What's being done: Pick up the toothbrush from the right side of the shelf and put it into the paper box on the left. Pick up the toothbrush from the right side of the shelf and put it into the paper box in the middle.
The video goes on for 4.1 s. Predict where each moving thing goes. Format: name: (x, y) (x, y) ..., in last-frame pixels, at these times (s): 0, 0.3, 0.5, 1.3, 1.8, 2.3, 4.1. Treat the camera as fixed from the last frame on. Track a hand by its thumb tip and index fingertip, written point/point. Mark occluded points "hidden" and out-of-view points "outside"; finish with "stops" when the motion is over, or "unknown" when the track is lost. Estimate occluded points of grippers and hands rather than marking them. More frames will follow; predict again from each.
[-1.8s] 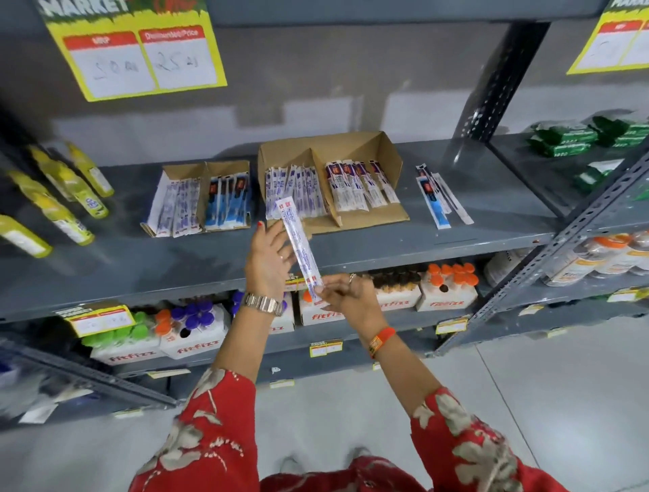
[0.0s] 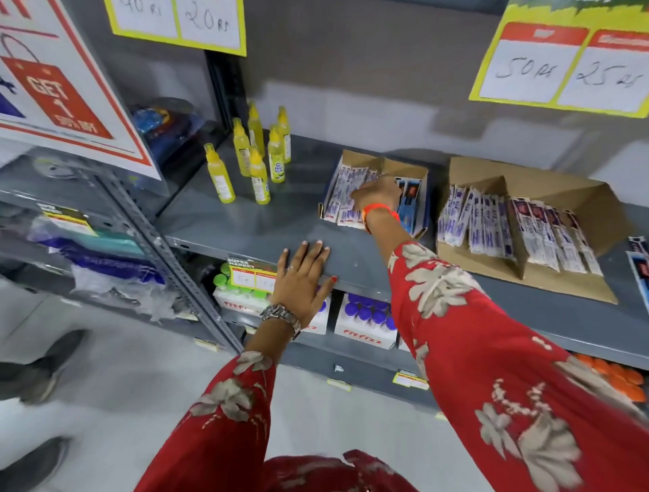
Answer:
blue toothbrush pack: (642, 280) (642, 280) (642, 280) (642, 280) (648, 284) (530, 281) (409, 201)
left hand: (332, 274)/(325, 246) (332, 273)/(324, 243) (376, 283)/(368, 250) (500, 322)/(478, 286) (504, 317)/(481, 285) (523, 241)/(517, 234) (356, 277)/(345, 249)

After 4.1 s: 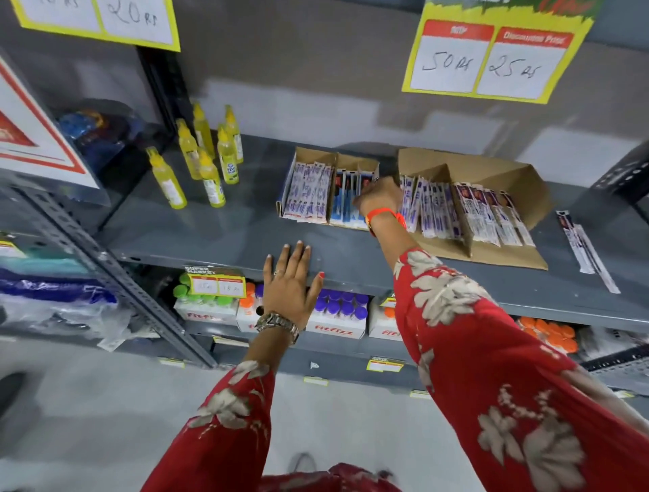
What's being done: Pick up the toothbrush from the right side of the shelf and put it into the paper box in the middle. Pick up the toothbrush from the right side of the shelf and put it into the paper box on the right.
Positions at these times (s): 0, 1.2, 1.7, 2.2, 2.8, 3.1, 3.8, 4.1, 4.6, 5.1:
left hand: (320, 273)/(307, 246) (313, 269)/(291, 245) (311, 267)/(290, 246) (310, 268)/(290, 244) (311, 268)/(291, 245) (310, 267)/(291, 247) (312, 268)/(290, 244) (336, 259)/(312, 231) (474, 293)/(449, 259) (501, 297)/(469, 266)
right hand: (365, 196)/(369, 188) (364, 225)/(356, 216) (362, 219)/(353, 220) (361, 220)/(348, 213) (362, 201)/(358, 201) (344, 207)/(349, 210) (370, 212)/(370, 198) (389, 213)/(394, 212) (583, 274)/(574, 267) (619, 282)/(621, 275)

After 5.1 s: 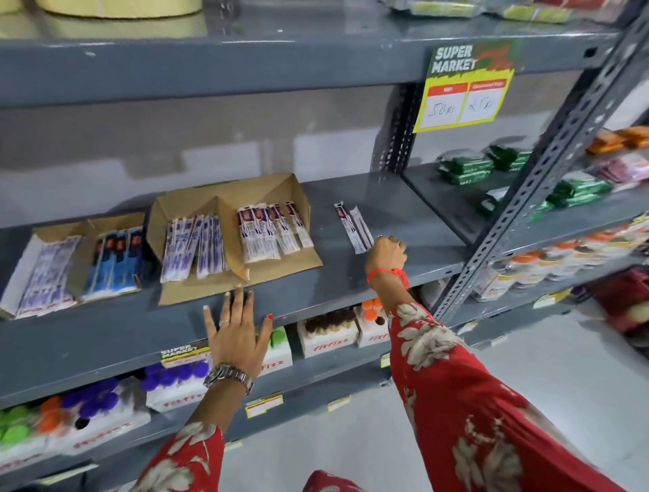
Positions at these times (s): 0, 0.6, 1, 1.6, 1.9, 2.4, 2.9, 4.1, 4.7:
white toothbrush pack with purple and red label: (364, 231) (281, 245) (238, 264) (215, 281) (262, 250) (282, 227) (283, 229) hidden hidden
white toothbrush pack with purple and red label: (350, 227) (350, 227) (350, 227) (350, 227) (350, 227) (350, 227) (341, 226) (208, 283) (236, 253)
left hand: (270, 313)/(247, 291) (259, 269)/(247, 255) (225, 274)/(221, 257) (184, 282)/(178, 259) (194, 323)/(175, 295) (193, 332)/(183, 319) (195, 332)/(184, 320) (144, 240)/(186, 235) (186, 289)/(177, 263)
right hand: (379, 252)/(383, 244) (310, 279)/(309, 285) (254, 311)/(255, 311) (213, 324)/(213, 312) (276, 268)/(263, 273) (273, 240)/(278, 235) (356, 244)/(357, 240) (239, 324)/(224, 323) (252, 289)/(244, 287)

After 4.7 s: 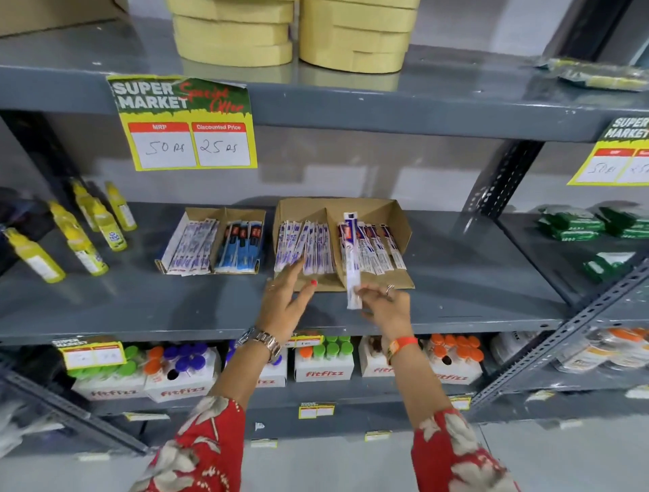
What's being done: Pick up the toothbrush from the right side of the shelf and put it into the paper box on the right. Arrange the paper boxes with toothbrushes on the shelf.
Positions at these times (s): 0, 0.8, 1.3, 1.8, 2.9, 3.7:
white toothbrush pack with purple and red label: (352, 260) (376, 245) (377, 243) hidden hidden hidden
left hand: (314, 280)/(306, 257) (289, 312)/(277, 287) (245, 262)/(220, 246) (235, 257)/(212, 240) (215, 268)/(196, 256) (248, 271)/(241, 253)
right hand: (359, 294)/(357, 290) (382, 255)/(385, 256) (353, 267)/(359, 253) (358, 244)/(375, 231) (280, 264)/(293, 250) (296, 267)/(304, 266)

